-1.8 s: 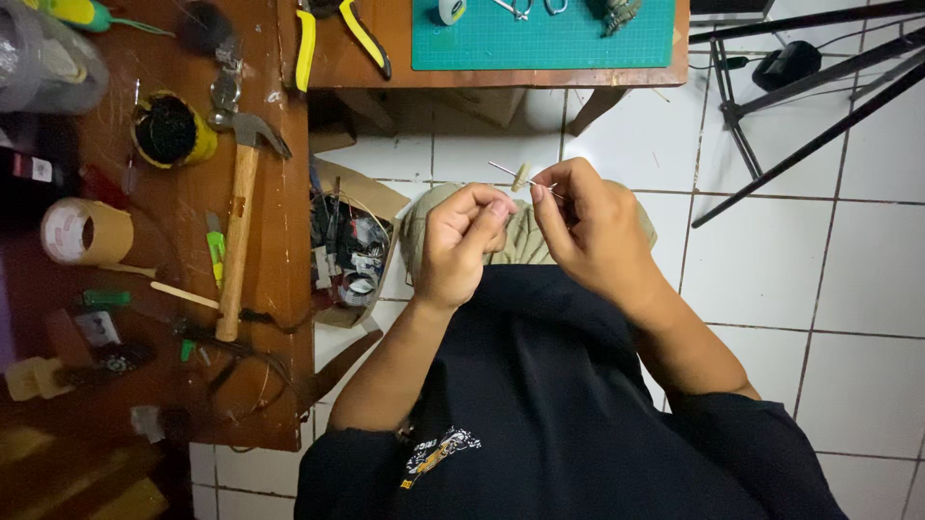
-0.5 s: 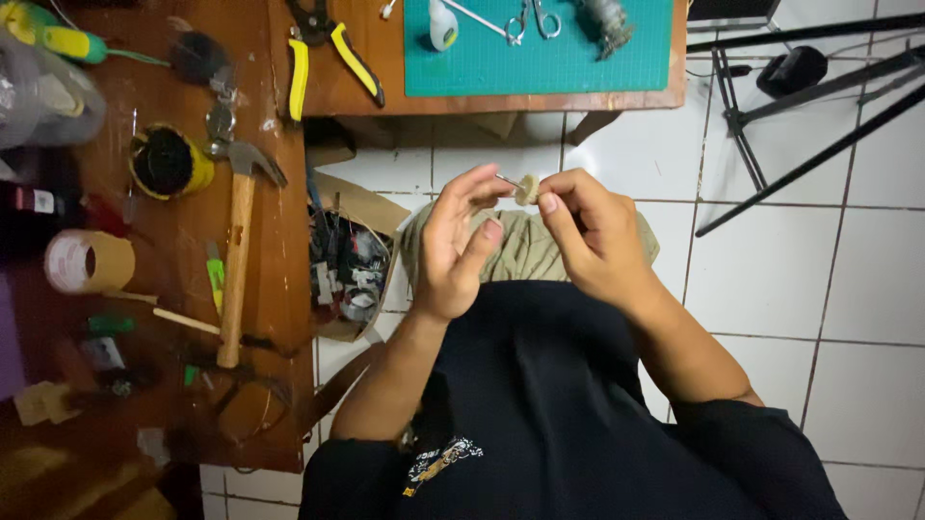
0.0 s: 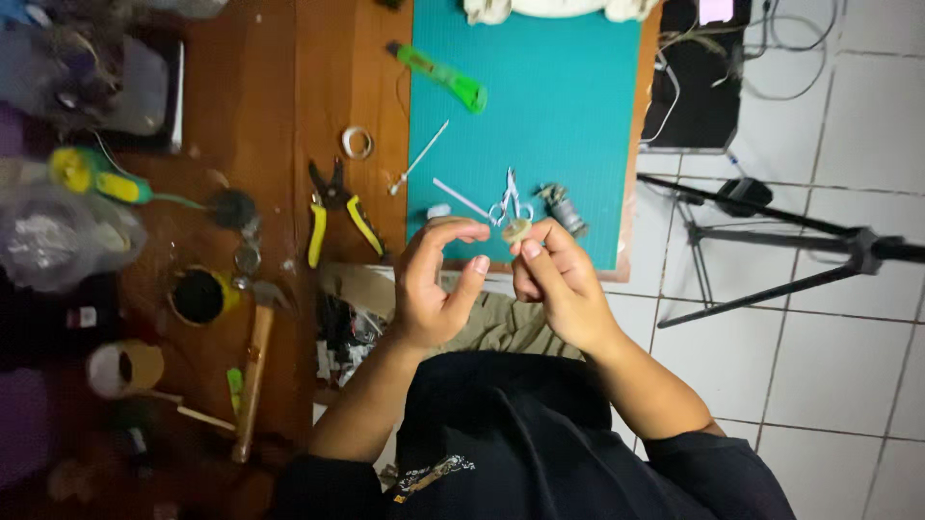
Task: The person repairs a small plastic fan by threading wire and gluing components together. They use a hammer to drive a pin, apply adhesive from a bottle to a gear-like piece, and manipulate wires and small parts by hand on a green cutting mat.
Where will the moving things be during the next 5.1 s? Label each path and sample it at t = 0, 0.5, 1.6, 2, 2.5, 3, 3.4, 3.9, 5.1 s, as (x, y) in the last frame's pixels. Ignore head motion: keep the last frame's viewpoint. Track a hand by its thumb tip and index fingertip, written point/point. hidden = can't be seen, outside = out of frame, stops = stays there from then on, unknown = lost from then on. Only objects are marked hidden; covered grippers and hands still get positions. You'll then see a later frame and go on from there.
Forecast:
cream plastic gear on metal shaft with thread: (516, 231) (588, 121) outside outside outside (681, 86) (656, 109) (679, 131) (667, 132)
small white glue bottle: (438, 214) (438, 214) (438, 214) (438, 214) (438, 214) (438, 214) (493, 189) (486, 111) outside
left hand: (480, 254)/(473, 226) (554, 146)/(555, 105) (666, 127)/outside (672, 122)/outside (666, 126)/outside (466, 190)/(466, 149) (467, 220)/(490, 184) (454, 151)/(464, 138) (541, 149)/(548, 112)
right hand: (529, 243)/(517, 252) (603, 134)/(583, 160) (706, 25)/(676, 39) (719, 16)/(686, 42) (699, 24)/(662, 25) (684, 113)/(665, 129) (661, 134)/(642, 141) (686, 152)/(668, 172) (687, 150)/(653, 179)

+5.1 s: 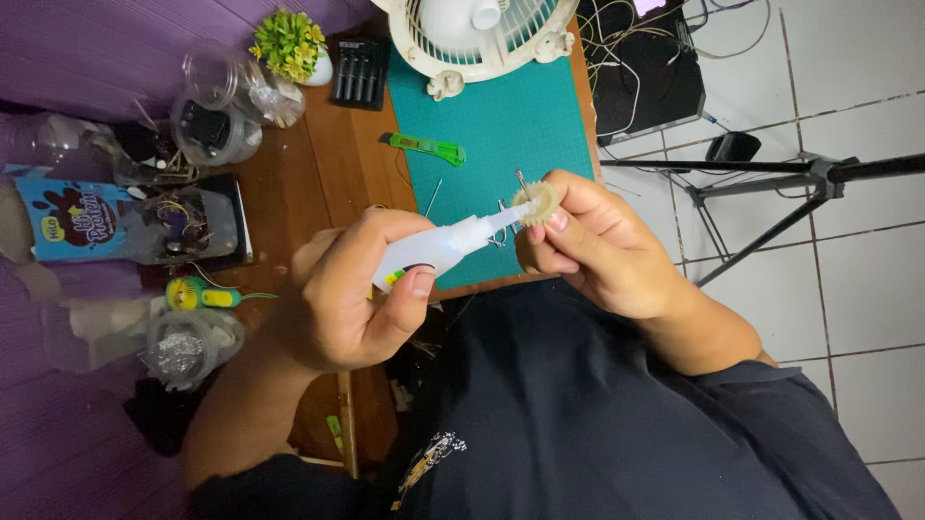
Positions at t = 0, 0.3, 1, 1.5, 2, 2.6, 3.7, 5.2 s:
cream plastic gear on metal shaft with thread: (536, 202) (533, 205) (529, 202) (520, 210) (534, 167) (566, 115) (493, 170) (500, 198)
small white glue bottle: (434, 250) (440, 247) (427, 253) (422, 256) (401, 206) (468, 252) (457, 253) (457, 253)
left hand: (425, 260)/(425, 232) (429, 261)/(428, 233) (414, 264)/(413, 234) (411, 263)/(413, 235) (397, 224)/(403, 194) (469, 257)/(463, 250) (487, 196)/(514, 144) (492, 220)/(502, 184)
right hand: (555, 211)/(544, 238) (555, 211)/(540, 240) (550, 212)/(534, 236) (542, 223)/(524, 231) (554, 186)/(536, 189) (588, 130)/(572, 148) (520, 170)/(513, 184) (528, 189)/(526, 201)

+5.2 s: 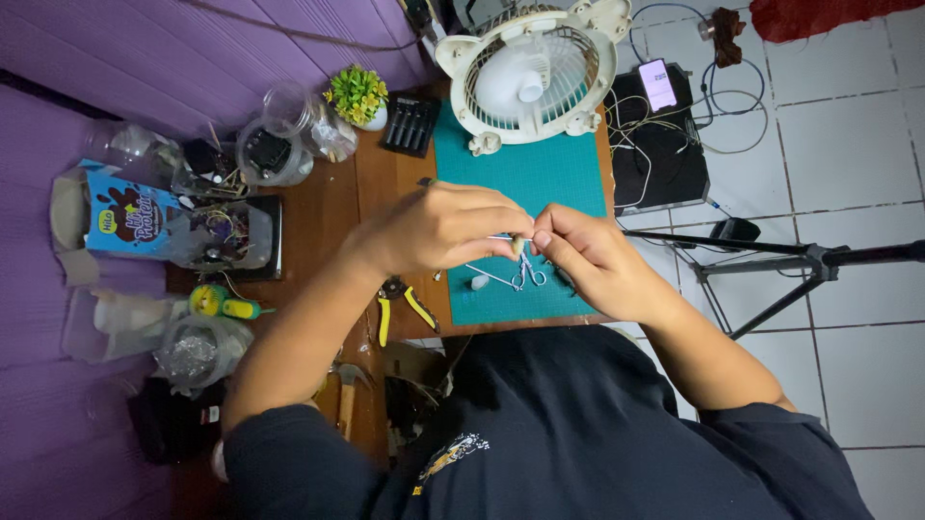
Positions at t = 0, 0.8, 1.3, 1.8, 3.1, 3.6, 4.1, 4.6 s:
cream plastic gear on metal shaft with thread: (519, 243) (520, 233) (516, 236) (515, 236) (526, 230) (523, 233) (536, 217) (537, 209)
left hand: (511, 259)/(524, 229) (510, 257)/(536, 210) (505, 249)/(524, 220) (504, 249)/(521, 217) (527, 249)/(527, 216) (524, 251)/(522, 222) (519, 263)/(525, 230) (519, 267)/(527, 243)
right hand: (543, 239)/(539, 250) (543, 235)/(537, 247) (538, 234)/(534, 248) (537, 233)/(532, 245) (544, 237)/(543, 248) (541, 240)/(532, 253) (550, 224)/(546, 235) (550, 222)/(549, 225)

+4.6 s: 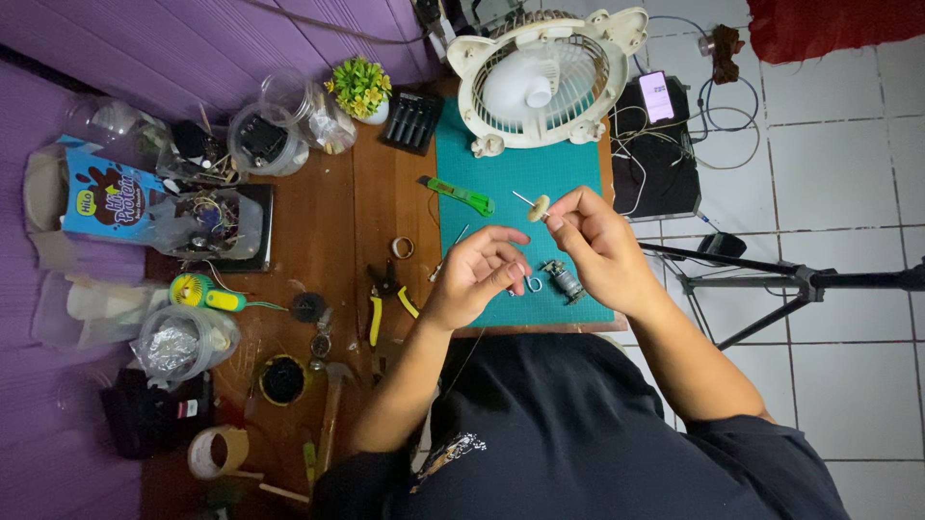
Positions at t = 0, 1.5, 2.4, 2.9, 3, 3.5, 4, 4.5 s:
cream plastic gear on metal shaft with thread: (539, 208) (652, 202) (559, 255) (568, 286) (579, 295) (595, 318) (597, 326) (597, 328)
small white glue bottle: (480, 283) (480, 283) (455, 251) (666, 217) (685, 221) (761, 224) (741, 236) (707, 247)
left hand: (518, 266)/(525, 241) (399, 227)/(393, 217) (427, 271)/(422, 259) (456, 274)/(468, 250) (479, 271)/(492, 254) (512, 260)/(525, 246) (527, 256)/(535, 247) (543, 254)/(554, 242)
right hand: (551, 222)/(550, 224) (674, 228)/(665, 218) (597, 265)/(599, 260) (612, 298)/(611, 288) (620, 309)/(619, 296) (633, 328)/(628, 310) (641, 340)/(634, 317) (645, 342)/(637, 319)

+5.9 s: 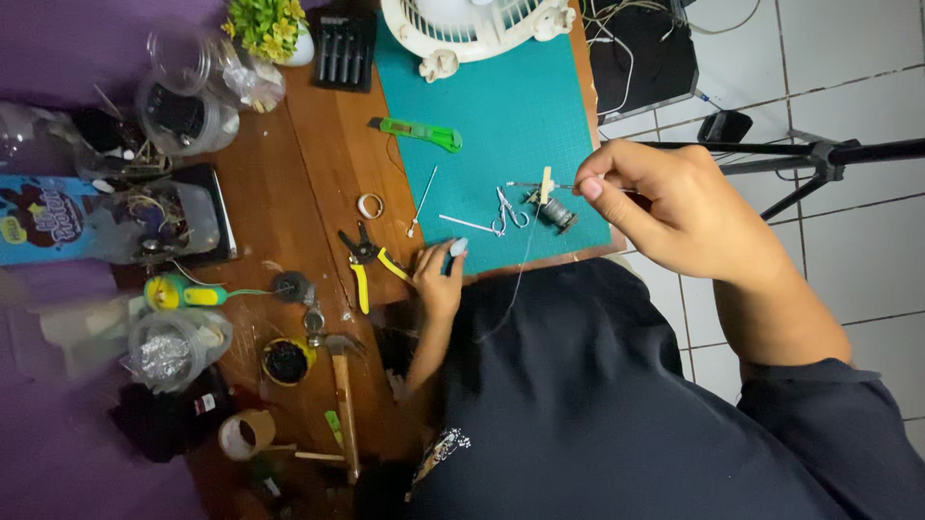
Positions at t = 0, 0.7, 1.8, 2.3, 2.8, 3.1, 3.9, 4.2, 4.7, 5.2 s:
cream plastic gear on metal shaft with thread: (545, 185) (523, 171) (537, 174) (540, 181) (534, 176) (532, 175) (538, 176) (538, 185) (531, 196) (529, 201)
left hand: (462, 248)/(454, 236) (496, 217)/(504, 223) (508, 230)/(523, 240) (509, 232)/(524, 239) (515, 234)/(529, 243) (512, 232)/(527, 242) (516, 241)/(529, 248) (520, 226)/(532, 235) stops
right hand: (586, 187)/(586, 187) (548, 192)/(549, 183) (563, 182)/(563, 186) (571, 179)/(567, 213) (562, 192)/(563, 190) (558, 190)/(559, 187) (562, 187)/(567, 191) (569, 191)/(564, 197) (562, 196)/(558, 213) (559, 191)/(557, 227)

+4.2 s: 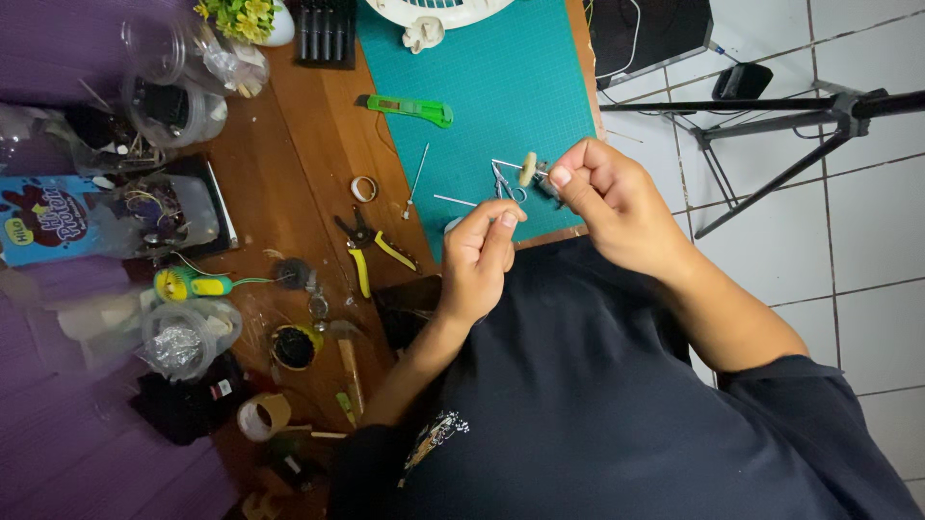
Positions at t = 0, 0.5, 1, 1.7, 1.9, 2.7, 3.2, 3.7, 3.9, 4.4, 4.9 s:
cream plastic gear on metal shaft with thread: (528, 169) (521, 181) (518, 187) (523, 192) (529, 195) (585, 179) (685, 156) (721, 163) (719, 163) (720, 167) (714, 171)
left hand: (511, 214)/(525, 222) (508, 215)/(521, 221) (508, 216)/(524, 222) (502, 211)/(515, 202) (484, 202)/(479, 163) (559, 177)/(562, 167) (678, 143)/(673, 136) (719, 146)/(709, 138) (721, 144)/(713, 136) (718, 150)/(698, 148) (707, 152)/(689, 154)
right hand: (560, 174)/(556, 181) (553, 180)/(551, 198) (549, 175)/(550, 212) (551, 176)/(558, 218) (558, 176)/(570, 218) (626, 190)/(629, 177) (698, 182)/(707, 172) (740, 186)/(738, 181) (738, 184)/(735, 185) (744, 189)/(745, 187) (743, 190)/(749, 188)

